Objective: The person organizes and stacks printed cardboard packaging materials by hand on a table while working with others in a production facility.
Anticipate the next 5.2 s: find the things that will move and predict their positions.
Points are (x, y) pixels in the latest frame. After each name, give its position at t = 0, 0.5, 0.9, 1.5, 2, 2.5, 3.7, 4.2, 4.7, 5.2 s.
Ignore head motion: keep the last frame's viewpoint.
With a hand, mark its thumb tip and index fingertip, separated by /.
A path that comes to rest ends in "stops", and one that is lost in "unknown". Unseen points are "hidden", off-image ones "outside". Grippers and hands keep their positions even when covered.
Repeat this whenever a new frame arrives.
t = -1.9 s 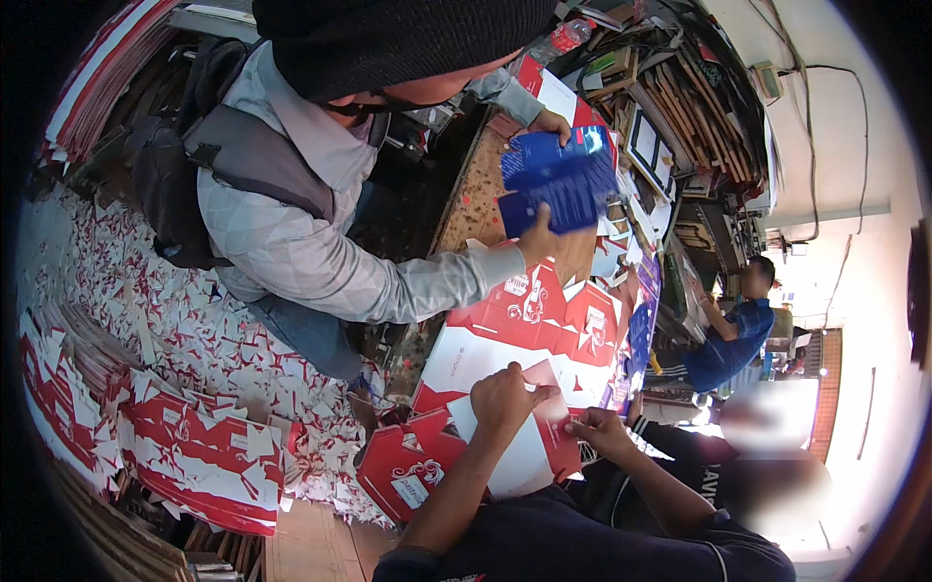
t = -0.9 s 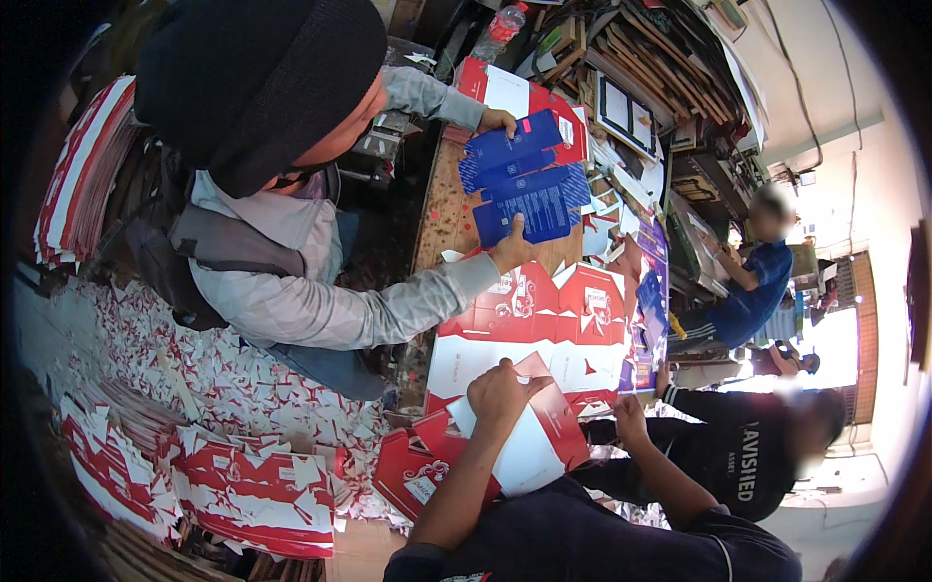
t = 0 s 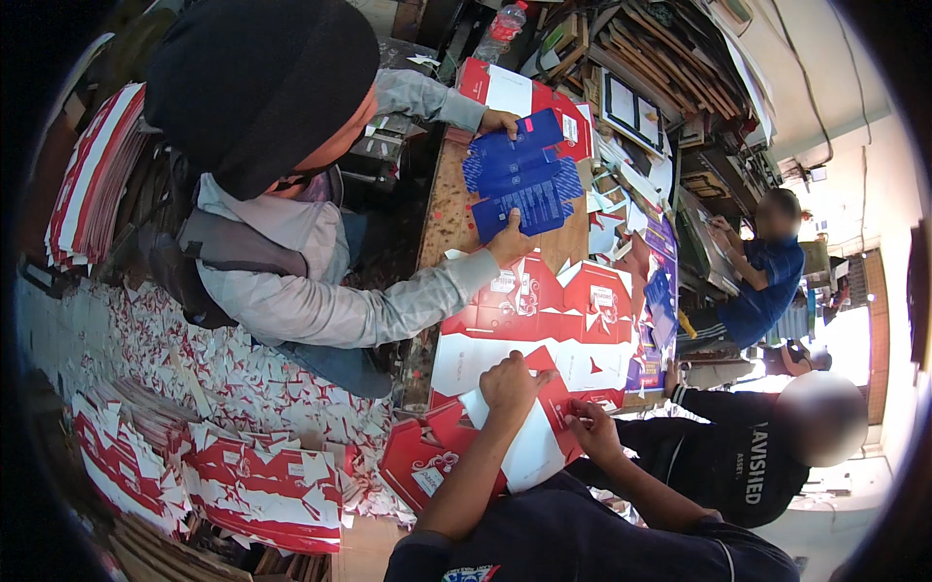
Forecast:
right hand: (569, 419)/(575, 404) (567, 416)/(580, 410) (569, 413)/(574, 414) (584, 413)/(586, 418) (585, 414)/(589, 416) (606, 397)/(606, 403) (593, 449)/(596, 449) (587, 393)/(579, 392) (562, 400)/(561, 398) (559, 397)/(562, 400)

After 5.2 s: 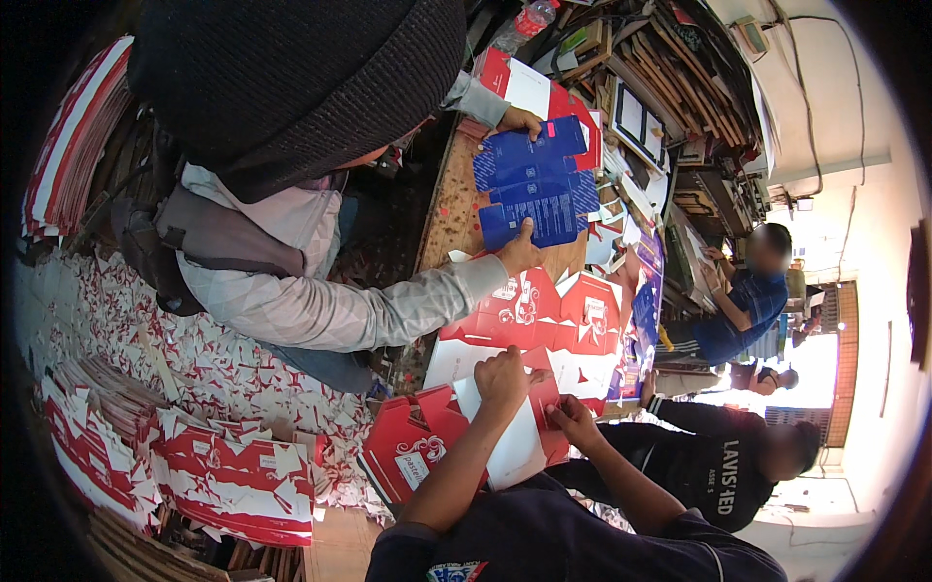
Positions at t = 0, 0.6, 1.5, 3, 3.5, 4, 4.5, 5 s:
red and white die-cut carton blank: (467, 429) (466, 429) (464, 430) (467, 388) stops
left hand: (546, 377)/(512, 363) (546, 376)/(513, 363) (547, 375)/(512, 363) (475, 386)/(462, 361) stops
right hand: (549, 406)/(551, 409) (549, 406)/(551, 408) (549, 406)/(551, 407) (530, 366)/(532, 362) stops

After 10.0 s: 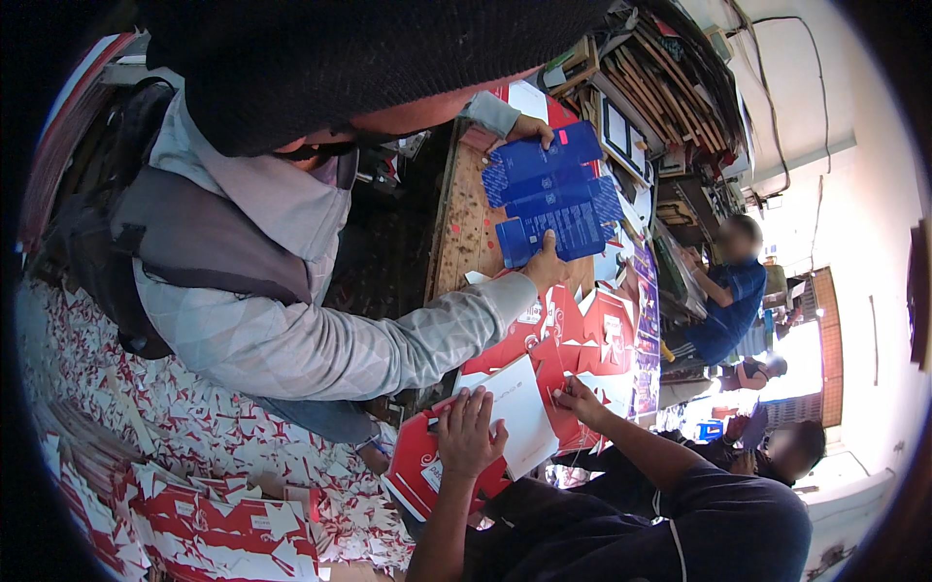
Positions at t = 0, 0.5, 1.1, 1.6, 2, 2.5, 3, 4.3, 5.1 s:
red and white die-cut carton blank: (485, 426) (483, 423) (485, 422) (489, 425) (488, 420) (483, 425) (489, 423) (434, 499) (437, 515)
left hand: (499, 420)/(487, 396) (498, 420)/(484, 395) (492, 419)/(469, 389) (489, 419)/(464, 389) (467, 443)/(434, 407) (340, 567)/(324, 551) (415, 499)/(401, 476) (459, 447)/(459, 410) (397, 558)/(384, 548)
right hand: (554, 391)/(553, 383) (550, 390)/(550, 385) (545, 393)/(548, 388) (541, 395)/(544, 386) (541, 394)/(551, 383) (546, 395)/(565, 380) (547, 395)/(562, 382) (482, 419)/(518, 376) (507, 444)/(508, 417)

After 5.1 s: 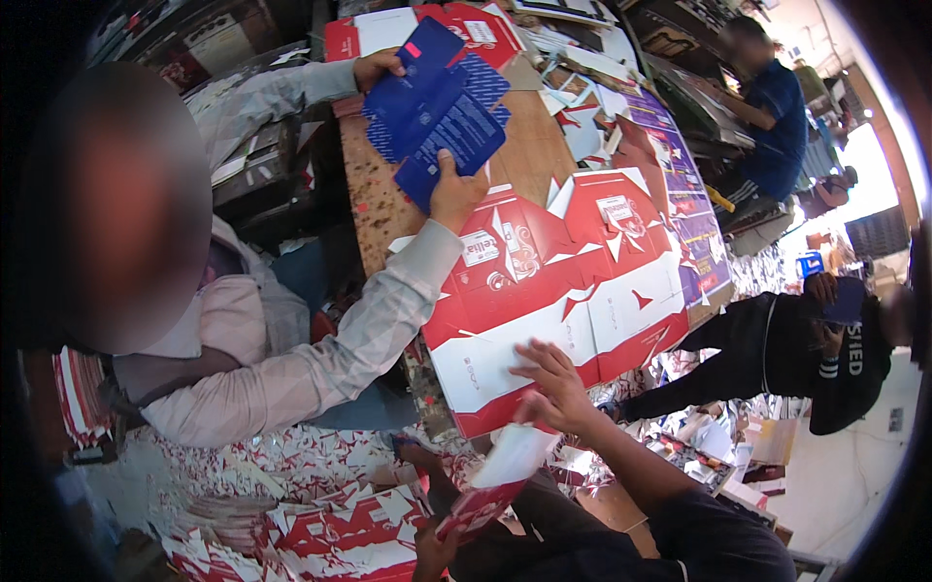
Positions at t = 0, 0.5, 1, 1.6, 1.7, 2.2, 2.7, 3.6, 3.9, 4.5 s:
red and white die-cut carton blank: (498, 474) (607, 397) (582, 284) (576, 273) (581, 295) stops
left hand: (465, 526)/(455, 518) (535, 410)/(515, 371) (547, 258)/(516, 240) (525, 265)/(500, 246) (519, 305)/(495, 286) (394, 370)/(403, 384) (393, 373)/(405, 387) (387, 384)/(399, 399) (387, 384)/(401, 399) (392, 379)/(408, 395)
right hand: (521, 399)/(518, 367) (727, 254)/(719, 269) (600, 262)/(614, 243) (522, 148)/(512, 153) (544, 138)/(529, 143) (394, 117)/(404, 71) (402, 124)/(410, 83) (604, 211)/(609, 203) (582, 204)/(593, 195) (363, 161)/(391, 111)

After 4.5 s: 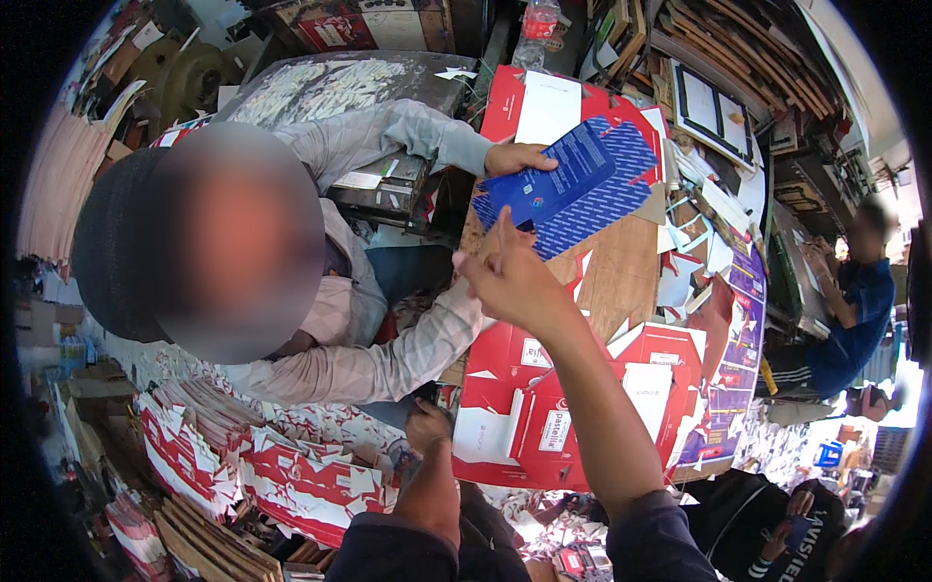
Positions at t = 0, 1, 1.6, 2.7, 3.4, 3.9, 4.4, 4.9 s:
left hand: (418, 399)/(424, 415) (423, 399)/(427, 412) (418, 398)/(424, 416) (431, 393)/(432, 402) (442, 396)/(441, 400) (438, 395)/(438, 396) stops
right hand: (474, 260)/(518, 213) (582, 334)/(582, 312) (621, 397)/(646, 378) (630, 393)/(651, 376) (551, 438)/(558, 428) (538, 402)/(551, 390) (602, 437)/(600, 465) (599, 432)/(599, 460)

